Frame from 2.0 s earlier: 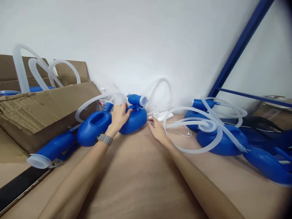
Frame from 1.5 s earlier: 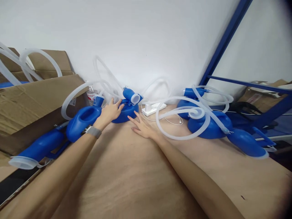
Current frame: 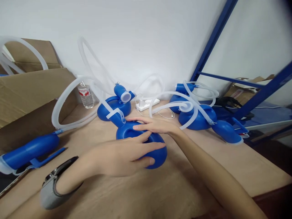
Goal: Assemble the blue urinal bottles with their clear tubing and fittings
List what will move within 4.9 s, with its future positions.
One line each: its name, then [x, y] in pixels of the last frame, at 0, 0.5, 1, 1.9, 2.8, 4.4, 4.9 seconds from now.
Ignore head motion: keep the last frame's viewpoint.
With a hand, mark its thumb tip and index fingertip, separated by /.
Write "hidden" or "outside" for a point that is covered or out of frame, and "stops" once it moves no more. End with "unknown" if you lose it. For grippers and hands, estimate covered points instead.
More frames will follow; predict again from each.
blue urinal bottle: [142, 145] [142, 145] [153, 134] [152, 136] [153, 137] [153, 132] [153, 131]
clear hose with bottle cap: [66, 94] [71, 92] [64, 92] [64, 88] [60, 95] hidden [64, 88]
blue funnel receiver with handle: [31, 152] [31, 152] [31, 152] [31, 152] [31, 152] [31, 152] [57, 152]
white sealing ring: hidden hidden hidden [127, 124] [130, 123] [115, 126] [115, 126]
left hand: [151, 159]/[165, 145] [117, 119]/[118, 110] [136, 130]/[130, 111] [113, 115]/[102, 104] [132, 128]/[122, 131] unknown
right hand: [131, 128]/[124, 120] [140, 126]/[131, 121] [134, 126]/[138, 120] [129, 122]/[130, 123] [130, 137]/[136, 127] [132, 129]/[138, 120] [116, 130]/[115, 111]

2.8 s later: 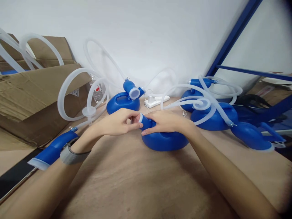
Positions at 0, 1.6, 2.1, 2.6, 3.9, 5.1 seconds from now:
blue urinal bottle: [164, 135] [164, 130] [174, 130] stops
clear hose with bottle cap: [75, 88] hidden [77, 83] [85, 87] [77, 92] [83, 109]
blue funnel receiver with handle: [55, 150] [55, 150] [71, 143] [105, 135] [122, 129] hidden
white sealing ring: [141, 119] [125, 121] stops
right hand: [140, 134]/[146, 123] [142, 125]/[148, 117] [128, 126]/[126, 106] [104, 150]/[107, 123] [126, 137]/[123, 125] unknown

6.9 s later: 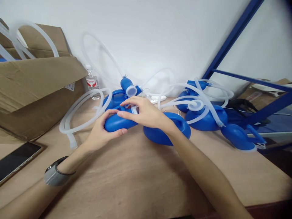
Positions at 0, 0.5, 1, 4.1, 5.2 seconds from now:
blue funnel receiver with handle: [120, 120] [119, 127] [117, 126] [110, 121] [105, 122]
white sealing ring: hidden hidden hidden [114, 111] [99, 105]
clear lid with strap: [135, 111] [137, 124] [133, 119] [119, 133] [119, 133]
left hand: [127, 129]/[121, 113] [123, 134]/[118, 118] [121, 132]/[114, 117] [115, 126]/[106, 114] [116, 130]/[108, 117]
right hand: [118, 114]/[118, 106] [123, 107]/[123, 118] [128, 98]/[120, 93] [132, 101]/[128, 104] [117, 102]/[128, 114]

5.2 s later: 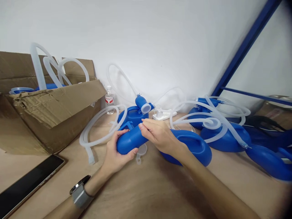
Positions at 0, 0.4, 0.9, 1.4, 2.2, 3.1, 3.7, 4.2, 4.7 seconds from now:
blue urinal bottle: [187, 148] [187, 148] [187, 148] [187, 148] [187, 148] [186, 149] [179, 147] [180, 147] [177, 145]
blue funnel receiver with handle: [131, 139] [126, 133] [124, 132] [125, 133] [132, 144] [138, 142] [120, 143] stops
white sealing ring: [144, 128] [147, 125] [137, 144] [142, 135] stops
clear lid with strap: [141, 150] [141, 150] [141, 150] [137, 155] [148, 154] [151, 159] stops
left hand: [135, 147]/[127, 133] [128, 137]/[118, 129] [126, 136]/[117, 128] [129, 136]/[120, 127] [129, 146]/[127, 133] [136, 149]/[139, 137] [130, 145]/[139, 142] unknown
right hand: [142, 121]/[150, 132] [142, 123]/[152, 134] [133, 146]/[134, 146] [129, 160]/[128, 142] [145, 153]/[140, 141] [162, 136]/[164, 124] [167, 141]/[163, 125] [169, 146]/[163, 128] [169, 144]/[161, 128]

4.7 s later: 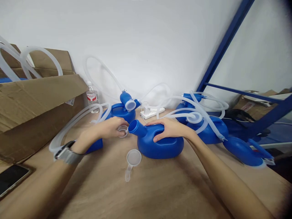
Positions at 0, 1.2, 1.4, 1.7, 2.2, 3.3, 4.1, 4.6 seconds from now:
white sealing ring: [122, 129] [132, 126] [132, 126] [133, 126] [133, 126] [133, 126] [133, 127] [128, 130]
left hand: [126, 133]/[128, 130] [136, 129]/[136, 120] [136, 129]/[137, 119] [137, 129]/[138, 121] [137, 130]/[138, 125] [133, 133]/[141, 117] [134, 138]/[134, 125] [143, 115]/[140, 128]
right hand: [152, 141]/[145, 125] [152, 141]/[144, 126] [151, 141]/[144, 126] [152, 142]/[144, 126] [151, 142]/[144, 125] [152, 142]/[144, 125] [151, 143]/[143, 126] [149, 144]/[140, 127]

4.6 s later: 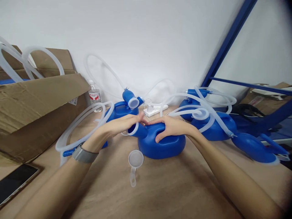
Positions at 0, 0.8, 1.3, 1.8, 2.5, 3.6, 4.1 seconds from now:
blue urinal bottle: [161, 141] [162, 140] [164, 139] stops
blue funnel receiver with handle: [87, 148] [87, 148] [87, 148] [87, 148] [94, 144] [146, 105] [143, 108]
white sealing ring: [133, 128] [136, 126] [138, 123] stops
white sealing ring: [125, 133] hidden hidden [126, 128] [118, 112] [133, 91] [133, 99]
left hand: [148, 112]/[145, 126] [137, 105]/[140, 118] [129, 136]/[130, 133] [126, 130]/[128, 128] [122, 115]/[122, 112] [135, 93]/[135, 79] [143, 99]/[140, 91]
right hand: [154, 142]/[144, 125] [153, 142]/[143, 125] [156, 140]/[148, 122] [157, 138]/[150, 122] [96, 155]/[101, 134] [129, 101]/[137, 74] [128, 113]/[135, 73]

